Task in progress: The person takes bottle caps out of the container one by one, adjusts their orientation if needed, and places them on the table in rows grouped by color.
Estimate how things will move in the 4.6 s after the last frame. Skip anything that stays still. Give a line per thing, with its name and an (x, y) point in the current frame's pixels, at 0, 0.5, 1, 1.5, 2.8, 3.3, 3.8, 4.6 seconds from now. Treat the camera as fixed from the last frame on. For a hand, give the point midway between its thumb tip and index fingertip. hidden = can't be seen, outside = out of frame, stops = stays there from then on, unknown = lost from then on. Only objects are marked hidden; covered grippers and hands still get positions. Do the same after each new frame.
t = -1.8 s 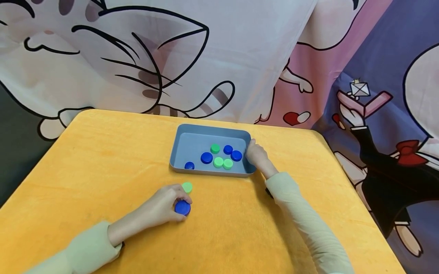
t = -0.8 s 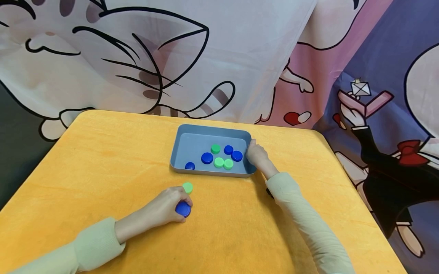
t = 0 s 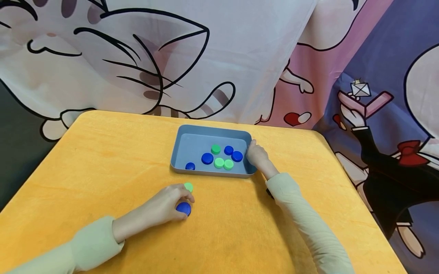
left hand: (189, 212) (190, 200) (192, 186) (197, 176) (210, 155) (216, 150) (222, 147) (219, 148)

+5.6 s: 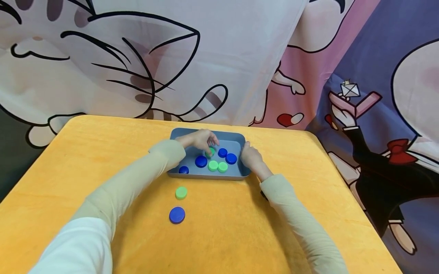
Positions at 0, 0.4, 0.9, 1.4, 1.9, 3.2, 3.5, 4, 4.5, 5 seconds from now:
darker green bottle cap: (211, 152) (211, 152) (210, 152) (211, 152) (210, 151) (213, 153) (212, 156) (209, 160) (204, 165) (202, 171)
left hand: (214, 151) (214, 153) (212, 154) (212, 154) (211, 154) (215, 156) (215, 159) (211, 163) (207, 167) (204, 174)

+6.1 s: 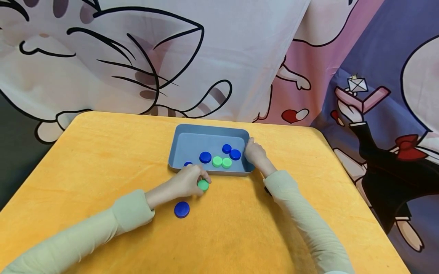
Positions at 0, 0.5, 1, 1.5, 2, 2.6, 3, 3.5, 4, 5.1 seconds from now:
left hand: (205, 189) (203, 192) (203, 193) (204, 193) (205, 194) (209, 190) (211, 186) (210, 177) (207, 168) (210, 157)

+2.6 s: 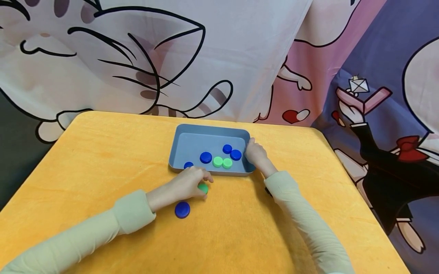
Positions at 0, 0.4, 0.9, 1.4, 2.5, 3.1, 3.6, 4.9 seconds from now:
left hand: (210, 191) (211, 187) (210, 177) (208, 169) (210, 157) stops

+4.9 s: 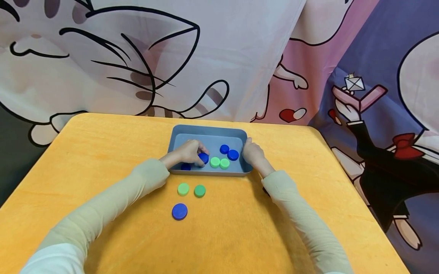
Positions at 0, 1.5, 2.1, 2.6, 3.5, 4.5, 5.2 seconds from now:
large blue bottle cap: (203, 158) (202, 157) (203, 159) (204, 164) (205, 182) (202, 203) (199, 210)
left hand: (206, 161) (205, 159) (206, 161) (208, 166) (209, 186) (206, 207) (203, 215)

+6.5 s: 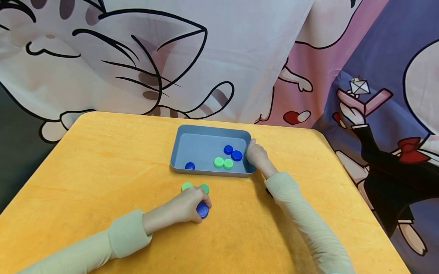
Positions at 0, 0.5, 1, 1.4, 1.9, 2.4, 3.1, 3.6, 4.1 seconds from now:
left hand: (205, 216) (207, 211) (215, 197) (219, 189) (224, 180) (223, 168) (224, 163) stops

